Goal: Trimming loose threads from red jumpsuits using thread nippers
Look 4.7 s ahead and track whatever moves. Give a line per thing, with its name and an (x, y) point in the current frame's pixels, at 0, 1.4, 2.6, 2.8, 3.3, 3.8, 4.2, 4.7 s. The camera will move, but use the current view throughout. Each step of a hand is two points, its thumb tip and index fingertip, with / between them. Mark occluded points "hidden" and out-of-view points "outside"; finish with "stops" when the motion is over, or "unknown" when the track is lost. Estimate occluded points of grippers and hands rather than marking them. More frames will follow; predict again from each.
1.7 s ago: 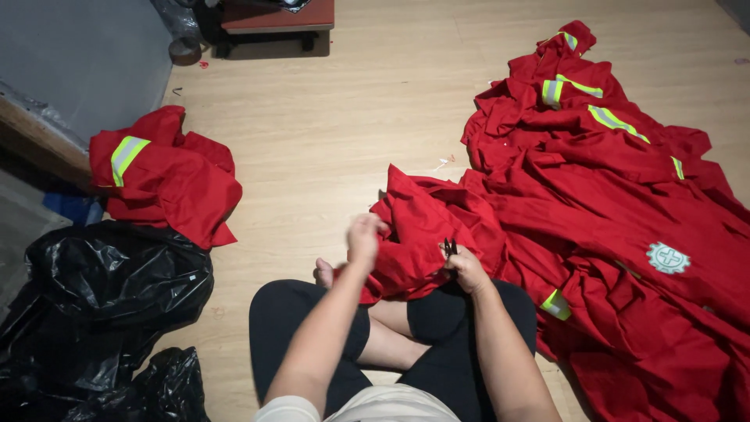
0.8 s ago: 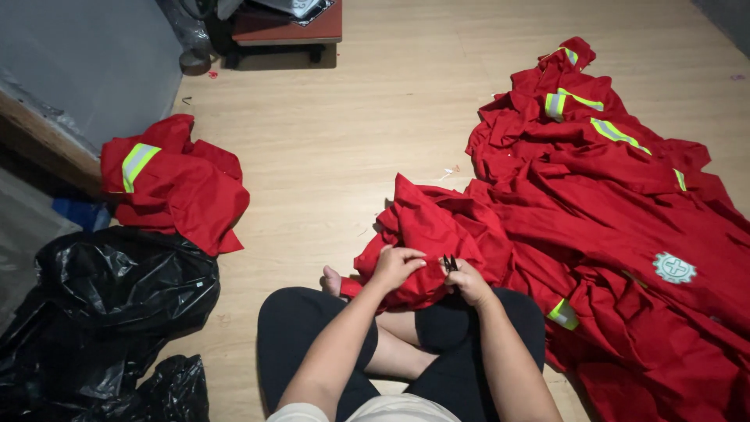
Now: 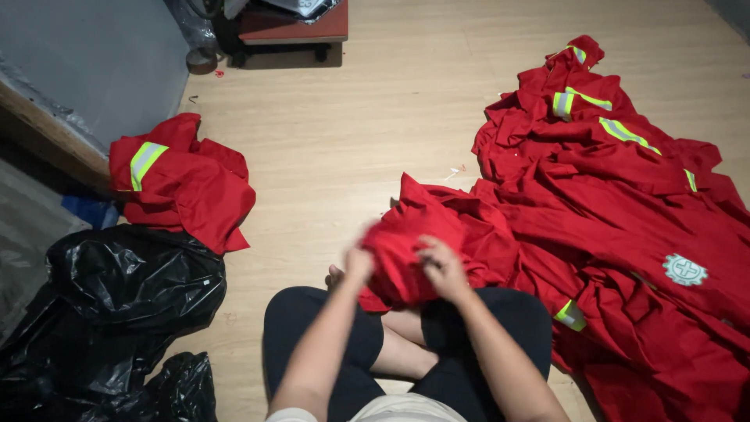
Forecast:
red jumpsuit with reflective stripes: (434, 244) (399, 248) (392, 241) (391, 242) (374, 237) stops
left hand: (365, 246)/(359, 239) (393, 277)/(403, 273) (340, 250)/(321, 235) (367, 249)/(367, 247) (377, 230)/(375, 236) (328, 236)/(326, 230) (354, 234)/(355, 231) (344, 234)/(349, 229)
right hand: (425, 265)/(416, 255) (413, 285)/(408, 276) (478, 245)/(465, 244) (473, 249)/(459, 248) (423, 284)/(414, 279) (410, 290)/(414, 293) (398, 315)/(402, 308) (392, 316)/(397, 308)

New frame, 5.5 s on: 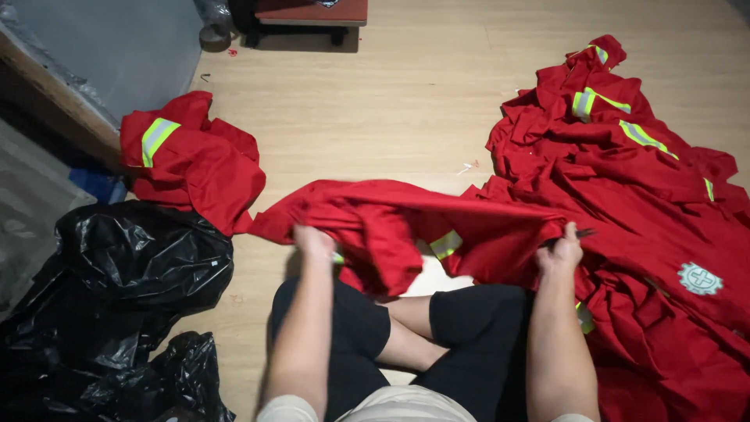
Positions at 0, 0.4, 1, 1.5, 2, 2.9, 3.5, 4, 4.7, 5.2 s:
red jumpsuit with reflective stripes: (404, 229) (380, 219) (409, 234) (407, 237) (396, 231) (410, 155) (397, 220) stops
black thread nippers: (572, 237) (595, 253) (569, 243) (592, 258) (538, 223) (587, 213) hidden hidden hidden hidden
loose orange thread: hidden hidden hidden hidden hidden hidden hidden hidden (357, 189) (329, 197)
left hand: (321, 220)/(320, 213) (259, 196)/(258, 185) (376, 210)/(382, 212) (371, 223)/(364, 230) (325, 208)/(326, 206) (298, 83)/(278, 67) (298, 227)/(281, 228) (340, 226)/(323, 219) (334, 217)/(329, 218) (279, 220)/(283, 220)
right hand: (571, 217)/(569, 223) (588, 236)/(587, 241) (551, 232)/(549, 231) (586, 246)/(578, 239) (538, 207)/(525, 200) (606, 195)/(596, 187) (506, 261)/(509, 260) (458, 237)/(466, 223) (409, 284)/(407, 286) (408, 288)/(405, 287)

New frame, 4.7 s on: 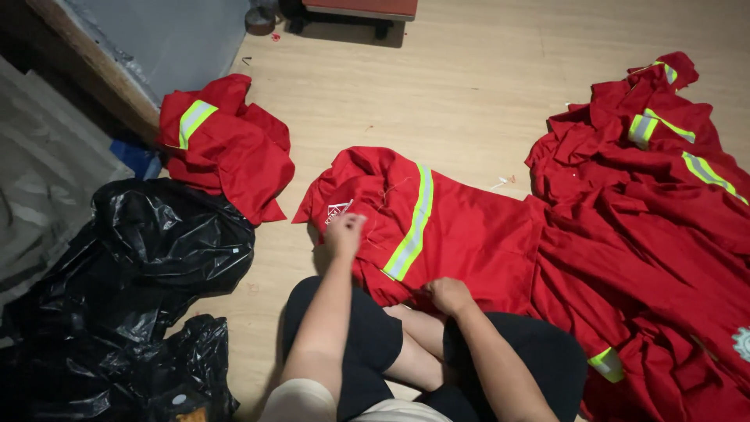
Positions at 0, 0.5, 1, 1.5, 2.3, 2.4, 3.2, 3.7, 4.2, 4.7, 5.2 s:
loose orange thread: (391, 191) (363, 196) hidden hidden hidden hidden hidden hidden hidden hidden hidden
left hand: (365, 217)/(359, 218) (310, 214)/(314, 214) (338, 201)/(328, 197) (353, 199)/(352, 199) (354, 209)/(344, 210) (363, 222)/(362, 223) (439, 324)/(435, 325) (417, 269)/(417, 279) (401, 265)/(402, 263) stops
right hand: (433, 296)/(431, 296) (432, 299)/(429, 298) (435, 300)/(430, 298) (435, 299)/(431, 298) (437, 300)/(430, 301) (438, 299)/(432, 301) (418, 277)/(424, 277) (417, 291)/(416, 287) (419, 289)/(419, 269) (416, 277)/(407, 281) (413, 271)/(402, 279)

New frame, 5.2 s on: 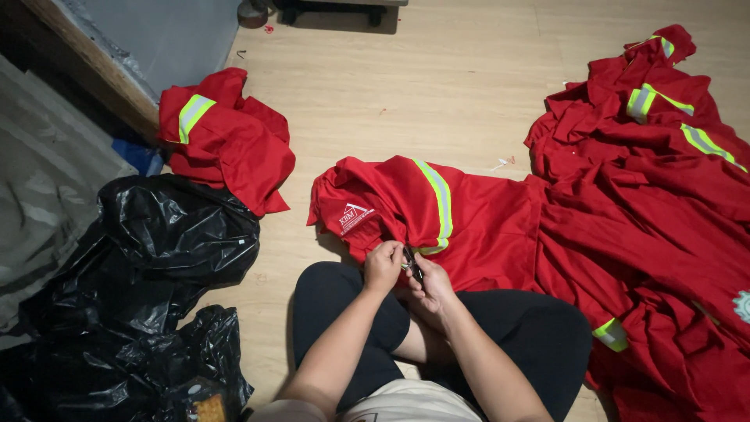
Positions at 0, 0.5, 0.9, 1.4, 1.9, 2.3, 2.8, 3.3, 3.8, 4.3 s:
black thread nippers: (414, 265) (417, 262) (421, 260) (435, 262) (427, 271) (429, 273) (433, 275) (432, 267) (443, 257) (451, 256)
left hand: (401, 245)/(403, 247) (401, 248)/(405, 248) (400, 247)/(403, 248) (418, 262)/(420, 260) (418, 269)/(422, 264) (414, 252)/(414, 249) (355, 226)/(361, 232) (279, 243)/(232, 239) (405, 224)/(397, 246) (370, 220)/(369, 231)
right hand: (415, 251)/(405, 260) (418, 249)/(409, 256) (422, 250)/(415, 256) (421, 263)/(427, 254) (423, 273)/(420, 264) (420, 275)/(416, 255) (426, 274)/(420, 266) (427, 268)/(422, 259) (438, 261)/(437, 252) (443, 255)/(443, 249)

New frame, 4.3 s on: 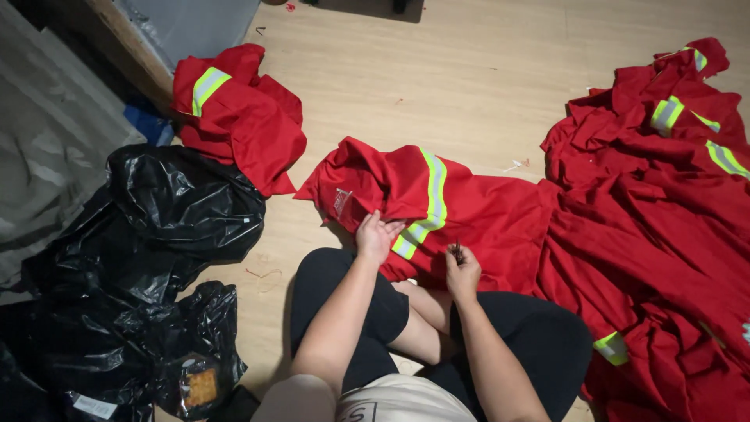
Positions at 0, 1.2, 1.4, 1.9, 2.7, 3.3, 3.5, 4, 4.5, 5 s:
red jumpsuit with reflective stripes: (428, 213) (421, 213) (418, 211) (414, 211) (417, 209) (409, 210) (409, 209) (405, 206) stops
black thread nippers: (457, 253) (416, 245) (435, 240) (483, 238) (450, 243) (501, 237) (496, 236) (457, 244) (434, 236) (415, 233)
left hand: (378, 210)/(376, 221) (399, 220)/(399, 231) (394, 215)/(394, 225) (388, 212)/(389, 221) (411, 223)/(408, 231) (375, 209)/(381, 204) (366, 203)/(371, 201) (392, 216)/(387, 215) (412, 239)/(403, 229) (392, 214)/(391, 225)
right hand: (448, 252)/(450, 245) (413, 249)/(413, 234) (425, 240)/(428, 226) (467, 233)/(469, 229) (442, 244)/(442, 236) (479, 230)/(488, 229) (470, 232)/(480, 228) (442, 243)/(442, 237) (424, 234)/(427, 225) (414, 238)/(412, 232)

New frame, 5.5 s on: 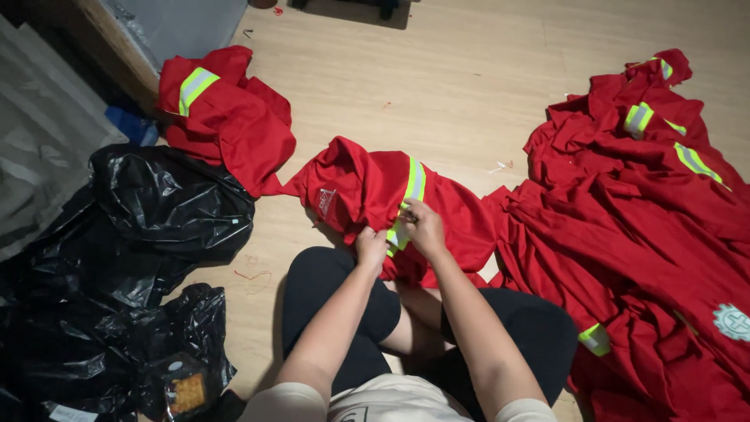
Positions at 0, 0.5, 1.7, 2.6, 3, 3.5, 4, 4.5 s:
red jumpsuit with reflective stripes: (393, 207) (392, 212) (393, 213) (407, 211) (412, 208) (419, 209) (415, 211) (411, 211)
black thread nippers: (409, 216) (431, 218) (476, 230) (517, 229) (442, 247) (459, 274) (427, 288) (445, 275)
left hand: (384, 230)/(384, 232) (385, 232)/(384, 228) (361, 202)/(370, 207) (367, 215)/(349, 209) (365, 217)/(350, 210) (364, 206)/(362, 203) (355, 203)/(353, 199) (375, 216)/(368, 207)
right hand: (401, 218)/(402, 211) (429, 220)/(426, 215) (461, 230)/(460, 231) (500, 218)/(502, 217) (435, 245)/(433, 237) (448, 274)/(449, 266) (424, 288)/(430, 289) (443, 281)/(446, 281)

